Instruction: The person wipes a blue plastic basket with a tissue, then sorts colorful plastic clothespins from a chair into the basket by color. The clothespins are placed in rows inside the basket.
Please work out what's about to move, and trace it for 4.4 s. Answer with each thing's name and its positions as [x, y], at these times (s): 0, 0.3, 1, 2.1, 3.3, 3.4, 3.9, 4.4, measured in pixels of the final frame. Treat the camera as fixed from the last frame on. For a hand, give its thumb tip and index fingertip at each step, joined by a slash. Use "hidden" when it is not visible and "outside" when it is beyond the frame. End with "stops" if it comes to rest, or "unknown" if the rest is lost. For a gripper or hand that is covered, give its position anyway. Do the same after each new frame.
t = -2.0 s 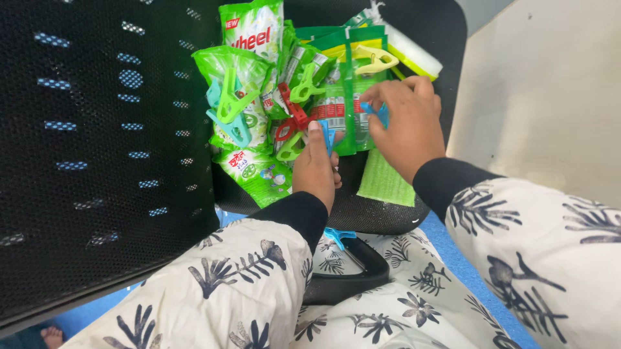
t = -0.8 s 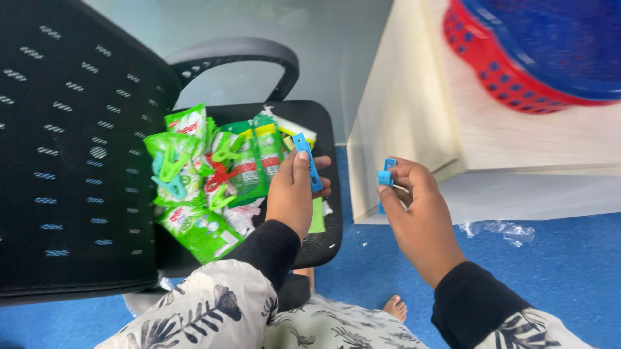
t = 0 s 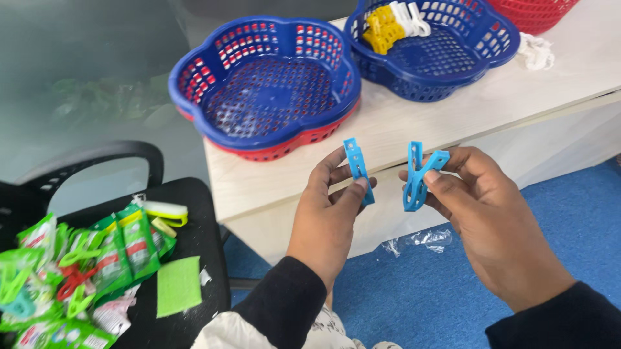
blue clothespin: [358, 171] [394, 104] [400, 40] hidden [374, 56] stops
blue clothespin: [418, 176] [451, 100] [413, 33] hidden [388, 46] [389, 46] [379, 52] [379, 52]
left hand: [360, 184]/[345, 153] [402, 101]/[391, 94] [409, 32]/[391, 19] [405, 35]/[388, 51] [434, 54]/[422, 36] [435, 54]/[421, 39] [432, 50]/[420, 33] [409, 38]/[403, 31]
right hand: [435, 173]/[424, 163] [472, 87]/[462, 85] [419, 32]/[413, 27] [396, 55]/[391, 47] [405, 56]/[392, 43] [405, 55]/[393, 41] [406, 51]/[401, 42] [423, 56]/[411, 59]

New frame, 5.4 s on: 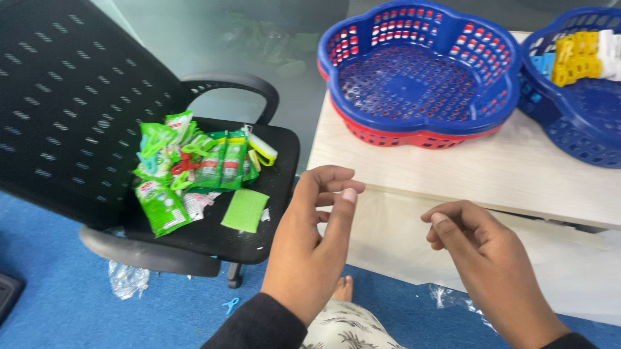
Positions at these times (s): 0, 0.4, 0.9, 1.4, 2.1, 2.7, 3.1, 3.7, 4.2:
red clothespin: [180, 169] [180, 169] [180, 169] [180, 169] [172, 177] [175, 171] [173, 157] [288, 156] [545, 202]
red clothespin: [186, 161] [186, 161] [186, 161] [186, 161] [186, 161] [199, 176] [217, 167] [321, 158] [548, 231]
left hand: [352, 192]/[350, 174] [187, 194]/[195, 184] [138, 184]/[145, 182] [173, 187]/[169, 184] [180, 188]/[175, 191] [179, 184]/[182, 191] [170, 166]/[187, 168] [281, 149]/[304, 160] [536, 223]/[534, 238]
right hand: [435, 218]/[425, 224] [283, 215]/[289, 222] [190, 184]/[194, 188] [179, 176]/[181, 176] [175, 177]/[175, 175] [199, 174]/[205, 175] [208, 160]/[213, 153] [317, 149]/[328, 138] [564, 204]/[554, 186]

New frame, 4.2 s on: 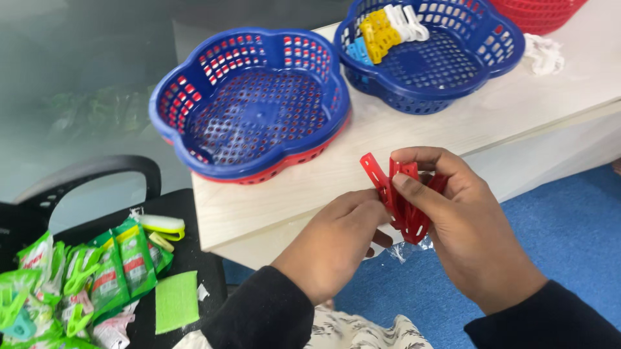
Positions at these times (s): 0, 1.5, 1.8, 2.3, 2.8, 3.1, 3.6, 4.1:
red clothespin: [381, 186] outside outside outside hidden hidden hidden hidden
red clothespin: [411, 202] outside [434, 5] [448, 8] outside outside [446, 3] outside
left hand: [385, 211]/[397, 220] [427, 19]/[421, 26] [430, 22]/[423, 33] [428, 25]/[416, 25] [437, 23]/[419, 18] [436, 14]/[426, 15] [434, 24]/[425, 25] outside
right hand: [404, 177]/[394, 158] [429, 21]/[421, 25] [430, 27]/[424, 32] [438, 24]/[430, 27] [437, 25]/[428, 24] [442, 21]/[431, 21] [435, 34]/[426, 33] [437, 21]/[431, 17]

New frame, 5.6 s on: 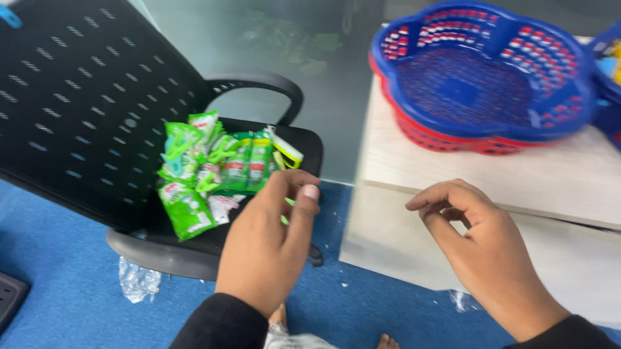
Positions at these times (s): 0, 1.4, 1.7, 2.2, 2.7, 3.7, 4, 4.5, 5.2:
lime green clothespin: hidden [217, 181] [217, 181] [224, 179] [232, 205] [238, 194] [223, 163] [231, 148] [438, 142]
lime green clothespin: [223, 150] [223, 150] [223, 150] [237, 157] [255, 170] [255, 174] [255, 162] [279, 171] [484, 225]
left hand: [315, 188]/[311, 184] [213, 194]/[216, 188] [215, 195]/[219, 188] [220, 185]/[213, 182] [216, 198]/[202, 190] [236, 197]/[229, 201] [214, 161]/[212, 162] [217, 142]/[228, 138] [455, 131]/[435, 110]
right hand: [428, 217]/[415, 208] [241, 161]/[237, 156] [243, 163]/[236, 156] [236, 150]/[239, 146] [250, 165]/[255, 162] [250, 168]/[251, 164] [245, 156]/[249, 154] [268, 164]/[275, 147] [502, 220]/[508, 187]

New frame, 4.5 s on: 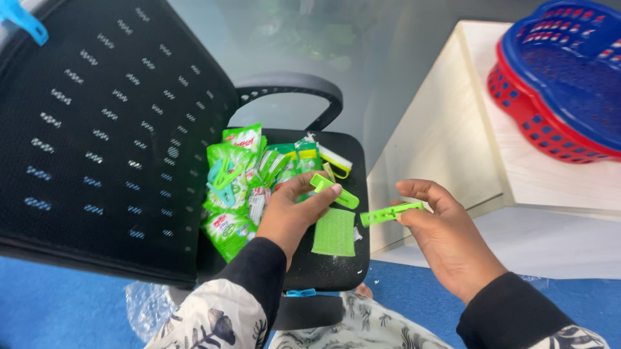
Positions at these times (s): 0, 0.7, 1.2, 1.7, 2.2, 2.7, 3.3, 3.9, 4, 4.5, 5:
lime green clothespin: [335, 191] outside outside outside outside outside outside stops
lime green clothespin: [391, 213] outside outside outside outside outside outside outside stops
left hand: [334, 191]/[328, 178] outside outside outside outside outside outside outside outside outside outside
right hand: [402, 214]/[397, 188] outside outside outside outside outside outside outside outside outside outside

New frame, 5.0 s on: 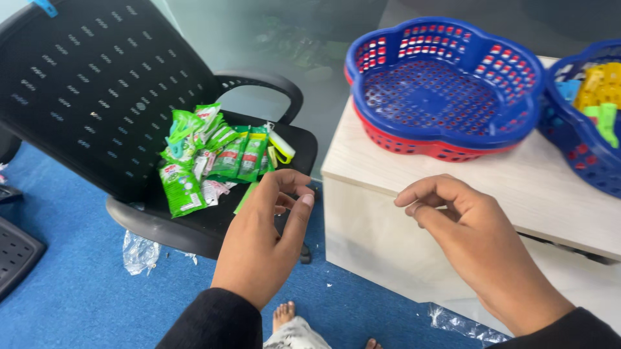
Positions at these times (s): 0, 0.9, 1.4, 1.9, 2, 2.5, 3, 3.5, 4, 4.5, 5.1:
pink clothespin: [210, 163] [210, 163] [210, 163] [218, 171] [216, 173] [212, 161] [184, 164] [255, 161] [442, 194] outside outside
pink clothespin: [222, 187] [222, 187] [222, 187] [225, 198] [225, 199] [250, 181] [245, 179] [318, 190] [502, 224] outside outside
left hand: [307, 204]/[301, 181] [169, 198]/[170, 204] [212, 185]/[209, 188] [221, 182]/[219, 189] [217, 184]/[216, 192] [216, 174]/[212, 176] [182, 177]/[185, 177] [251, 171]/[266, 176] [437, 202]/[438, 207] outside outside
right hand: [410, 213]/[401, 207] [226, 202]/[226, 205] [226, 202]/[228, 199] [223, 197]/[226, 200] [226, 197]/[232, 201] [250, 170]/[254, 171] [242, 170]/[244, 166] [322, 184]/[309, 177] [522, 222]/[512, 206] outside outside

